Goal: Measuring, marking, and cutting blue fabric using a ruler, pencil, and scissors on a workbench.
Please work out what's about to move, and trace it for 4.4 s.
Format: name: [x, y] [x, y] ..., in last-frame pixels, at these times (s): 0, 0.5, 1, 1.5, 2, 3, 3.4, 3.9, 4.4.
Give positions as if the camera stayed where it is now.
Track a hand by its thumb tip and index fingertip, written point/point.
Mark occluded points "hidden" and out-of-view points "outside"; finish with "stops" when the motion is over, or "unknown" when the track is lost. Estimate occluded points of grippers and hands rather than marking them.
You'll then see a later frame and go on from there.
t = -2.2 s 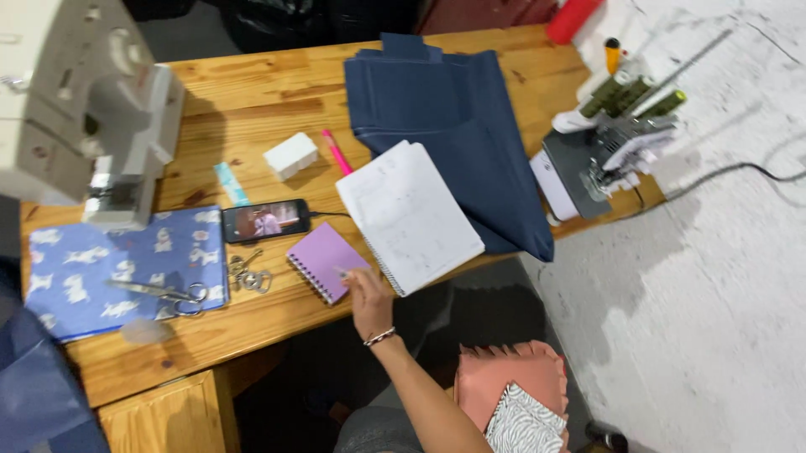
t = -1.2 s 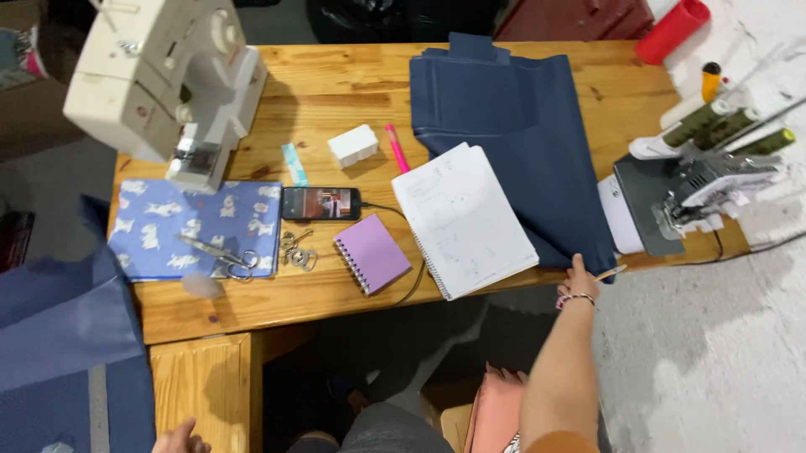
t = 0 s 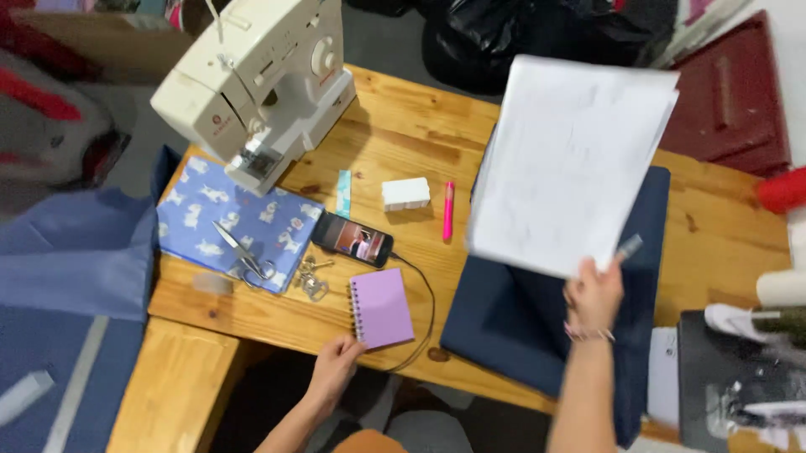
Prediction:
white spiral notebook: [569, 166] [420, 131] [399, 138] stops
folded navy fabric: [554, 302] [554, 302] [554, 302] [636, 226] [607, 254] [592, 238] [607, 248] [603, 258] [598, 254]
orange pen with clear cap: [622, 255] [470, 164] [561, 233] [606, 309] [626, 331] [570, 274] [634, 278] [665, 308] [516, 295]
left hand: [367, 344]/[340, 357] [380, 324]/[364, 336] [403, 280]/[388, 281] [496, 247]/[505, 275] [513, 257]/[481, 259] [516, 249]/[505, 249] [524, 253]/[514, 247] [504, 254]/[483, 246] [453, 348]/[453, 344]
right hand: [585, 260]/[593, 261] [455, 175]/[460, 176] [539, 245]/[559, 242] [584, 335]/[598, 326] [608, 333]/[637, 341] [583, 297]/[586, 286] [626, 300]/[633, 298] [648, 320]/[665, 312] [514, 308]/[519, 296]

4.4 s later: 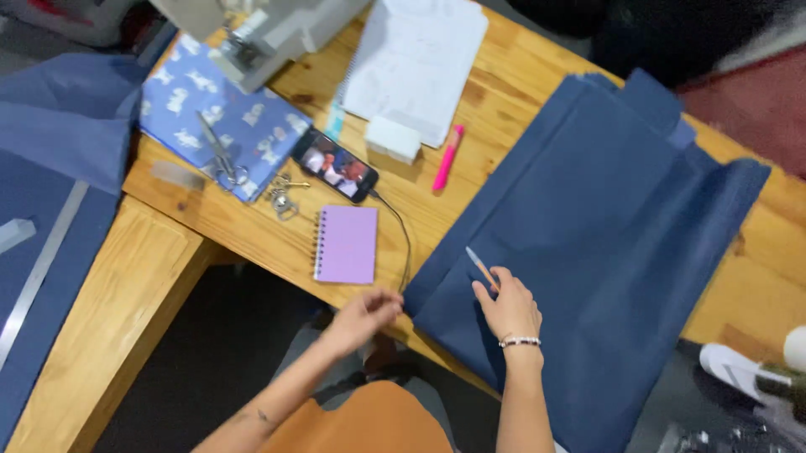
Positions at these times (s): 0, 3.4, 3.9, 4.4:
orange pen with clear cap: [485, 272] hidden hidden [102, 352]
left hand: [398, 308]/[402, 303] outside outside outside

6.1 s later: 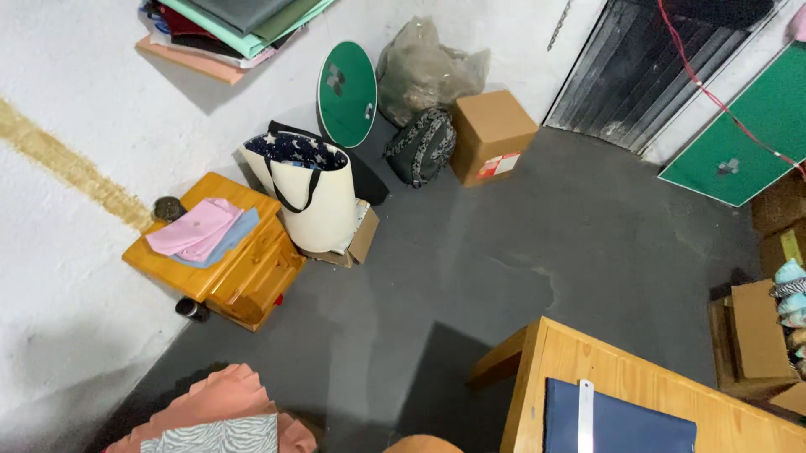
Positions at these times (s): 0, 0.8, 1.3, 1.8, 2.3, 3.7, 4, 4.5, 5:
long metal ruler: [586, 422] [586, 422] outside outside hidden outside outside outside outside

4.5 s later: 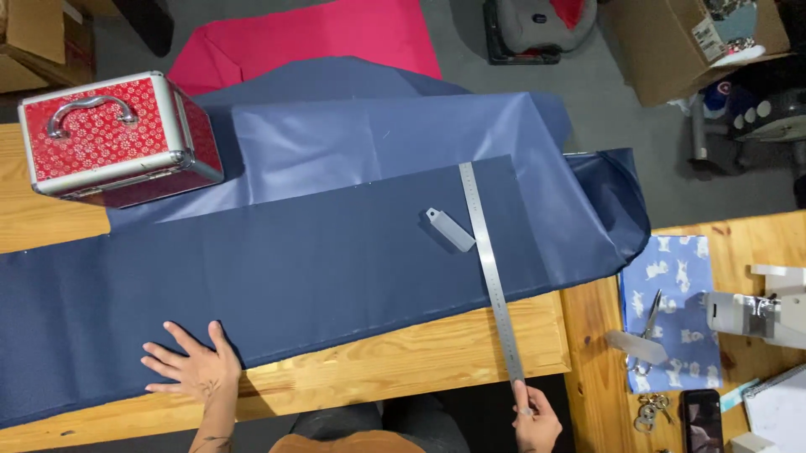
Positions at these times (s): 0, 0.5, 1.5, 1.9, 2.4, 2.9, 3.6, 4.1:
long metal ruler: [499, 306] [496, 314] [504, 305] [501, 302] [500, 292] stops
left hand: [212, 322]/[165, 323] [191, 327]/[141, 333] [495, 254]/[487, 183] [492, 255]/[486, 183] [489, 256]/[484, 186] [496, 258]/[483, 183] stops
right hand: [519, 383]/[517, 389] [518, 393]/[517, 399] [533, 375]/[528, 384] [530, 372]/[528, 391] [484, 292]/[490, 276] stops

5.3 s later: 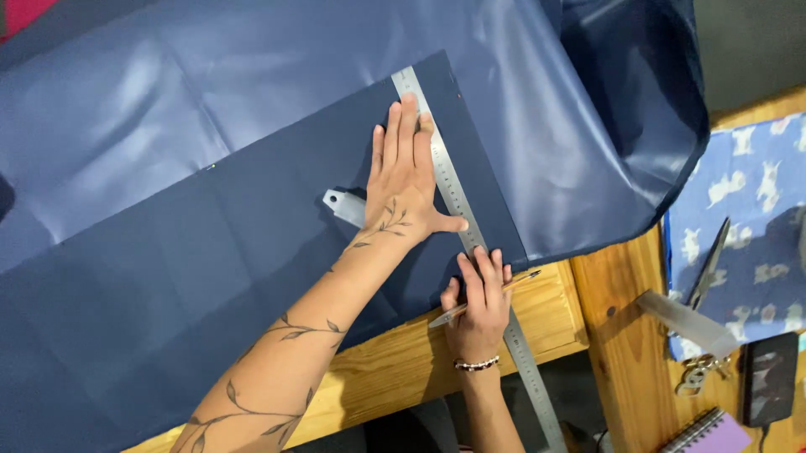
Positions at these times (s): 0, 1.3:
long metal ruler: [484, 262] [490, 287]

